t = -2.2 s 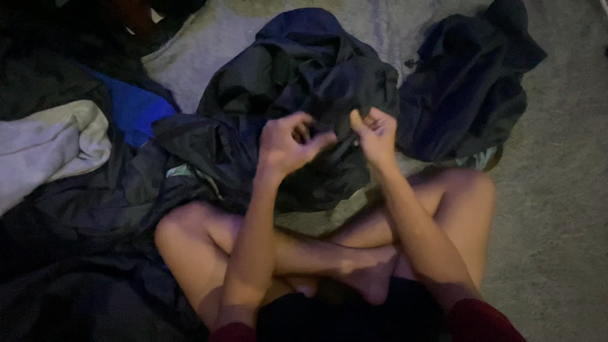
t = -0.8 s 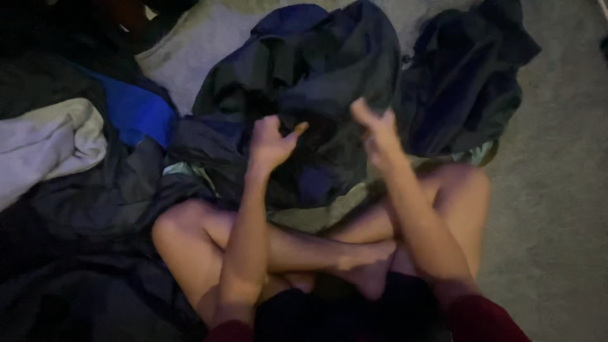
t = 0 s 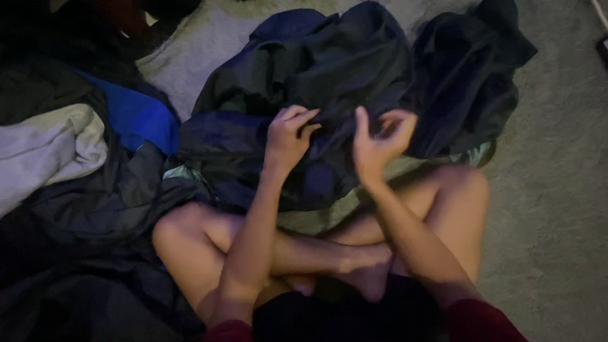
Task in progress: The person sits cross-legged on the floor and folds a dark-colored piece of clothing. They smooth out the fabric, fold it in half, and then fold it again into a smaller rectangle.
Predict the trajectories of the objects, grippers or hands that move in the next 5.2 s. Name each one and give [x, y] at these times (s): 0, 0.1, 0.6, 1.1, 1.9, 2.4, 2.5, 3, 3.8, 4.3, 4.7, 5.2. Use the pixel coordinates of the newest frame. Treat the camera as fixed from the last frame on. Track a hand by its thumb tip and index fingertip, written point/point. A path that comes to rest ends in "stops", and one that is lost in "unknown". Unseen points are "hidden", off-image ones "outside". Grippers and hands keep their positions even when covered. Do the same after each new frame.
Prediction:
large dark navy garment: [304, 103] [304, 106] [303, 107] [304, 106] [309, 105] [309, 106] [310, 104] [310, 105] [312, 107] [312, 105] [311, 104] [317, 105]
left hand: [320, 128]/[320, 116] [319, 132]/[319, 127] [321, 124]/[319, 123] [315, 138]/[314, 139] [324, 119]/[319, 116] [317, 131]/[315, 131] [314, 130]/[310, 129] [314, 118]/[307, 119] [320, 154]/[319, 148] [316, 141]/[308, 140] [303, 155]/[300, 145] [307, 153]/[314, 154]
right hand: [363, 112]/[385, 123] [320, 133]/[346, 135] [353, 118]/[352, 128] [377, 94]/[375, 109] [336, 121]/[339, 128] [353, 120]/[355, 119] [363, 114]/[363, 112] [333, 130]/[336, 144] [367, 104]/[366, 118] [350, 96]/[347, 112] [358, 100]/[362, 115] [382, 95]/[376, 112]

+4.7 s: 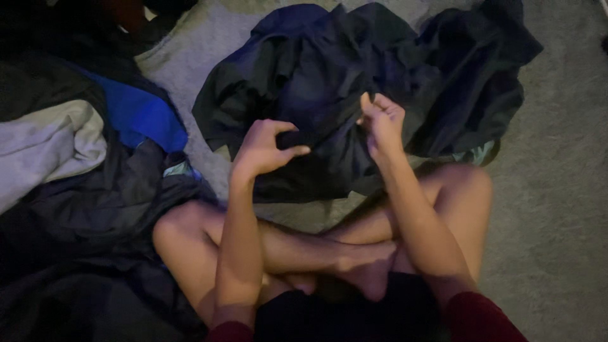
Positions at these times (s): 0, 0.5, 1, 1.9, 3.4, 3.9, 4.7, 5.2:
large dark navy garment: [313, 100] [320, 100] [320, 99] [322, 102] [302, 134] [303, 139] [307, 113] [303, 124]
left hand: [305, 151]/[302, 141] [310, 149]/[317, 151] [326, 133]/[327, 135] [326, 133]/[321, 117] [299, 106]/[287, 58] [302, 136]/[261, 79] [244, 44]/[250, 38] [237, 99]/[202, 90]
right hand: [361, 96]/[364, 111] [386, 90]/[380, 108] [330, 129]/[340, 148] [309, 177]/[305, 173] [340, 174]/[352, 169] [343, 138]/[323, 112] [387, 94]/[369, 82] [331, 110]/[359, 54]

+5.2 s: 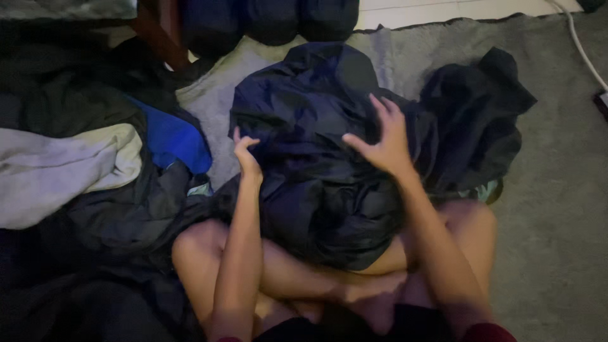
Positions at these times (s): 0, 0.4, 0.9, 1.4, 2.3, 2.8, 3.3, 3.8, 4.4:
large dark navy garment: [318, 157] [328, 170] [339, 173] [337, 174] [327, 180] [329, 182] [327, 183] [333, 192] [331, 197]
left hand: [262, 132]/[231, 122] [350, 176]/[357, 179] [347, 170]/[321, 117] [321, 193]/[289, 125] [330, 215]/[334, 190] [319, 167]/[299, 145] [326, 222]/[307, 213] [315, 202]/[310, 175] [270, 150]/[256, 129]
right hand: [345, 145]/[371, 100] [384, 121]/[380, 100] [422, 111]/[426, 127] [350, 198]/[377, 151] [367, 144]/[379, 99] [366, 167]/[372, 121] [386, 138]/[366, 100] [372, 192]/[365, 162] [392, 139]/[383, 130]

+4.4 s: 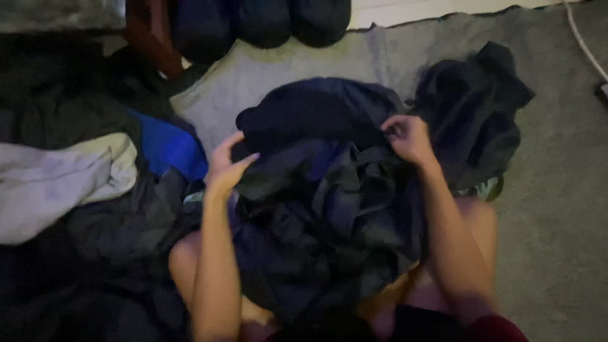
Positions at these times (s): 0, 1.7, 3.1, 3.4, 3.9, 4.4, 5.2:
large dark navy garment: [328, 199] [326, 128] [330, 171] [322, 160] [324, 165] [340, 162] [328, 169]
left hand: [263, 155]/[249, 133] [193, 34]/[194, 23] [273, 125]/[273, 102] [218, 77]/[226, 65] [256, 144]/[250, 142] [319, 173]/[304, 164] [218, 248]/[198, 253]

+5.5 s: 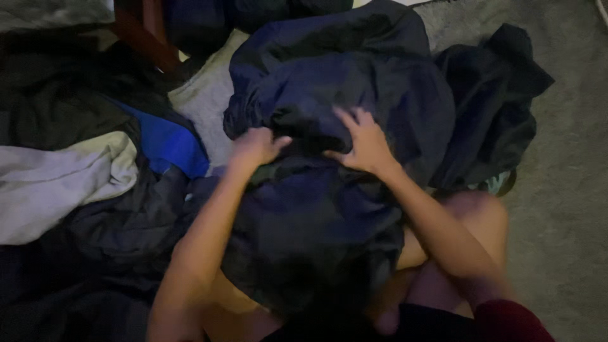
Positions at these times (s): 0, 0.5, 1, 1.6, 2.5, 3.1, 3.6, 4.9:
large dark navy garment: [328, 161] [332, 165] [334, 173] [341, 172] [338, 179] [332, 176] [326, 187] [325, 160]
left hand: [288, 147]/[270, 158] [308, 290]/[285, 299] [322, 229]/[325, 196] [293, 172]/[286, 167] [316, 162]/[302, 147] [265, 162]/[259, 157] [240, 160]/[232, 160] [232, 86]/[214, 63]
right hand: [334, 156]/[341, 113] [364, 170]/[363, 172] [341, 195]/[323, 172] [357, 196]/[358, 185] [370, 122]/[371, 113] [381, 123]/[387, 104] [392, 150]/[407, 153] [383, 50]/[398, 21]

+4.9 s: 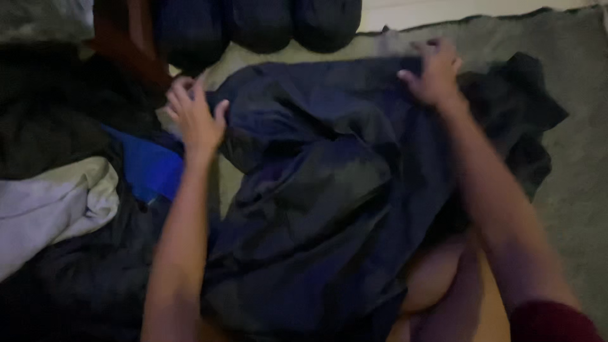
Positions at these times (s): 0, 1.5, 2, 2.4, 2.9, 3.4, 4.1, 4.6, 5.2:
large dark navy garment: [328, 185] [325, 193] [320, 190] [318, 186] [320, 186] [317, 191] [310, 181] [315, 190] [310, 185]
left hand: [228, 103]/[208, 77] [288, 197]/[271, 211] [212, 167]/[189, 159] [228, 125]/[224, 115] [285, 88]/[279, 74] [279, 119]/[272, 105] [207, 61]/[207, 62] [234, 84]/[227, 85] [195, 75]/[191, 89]
right hand: [393, 69]/[411, 39] [350, 199]/[326, 174] [350, 189]/[336, 160] [384, 135]/[382, 126] [299, 88]/[295, 67] [304, 114]/[310, 104] [361, 66]/[373, 63] [379, 55]/[388, 53] [405, 70]/[418, 65]

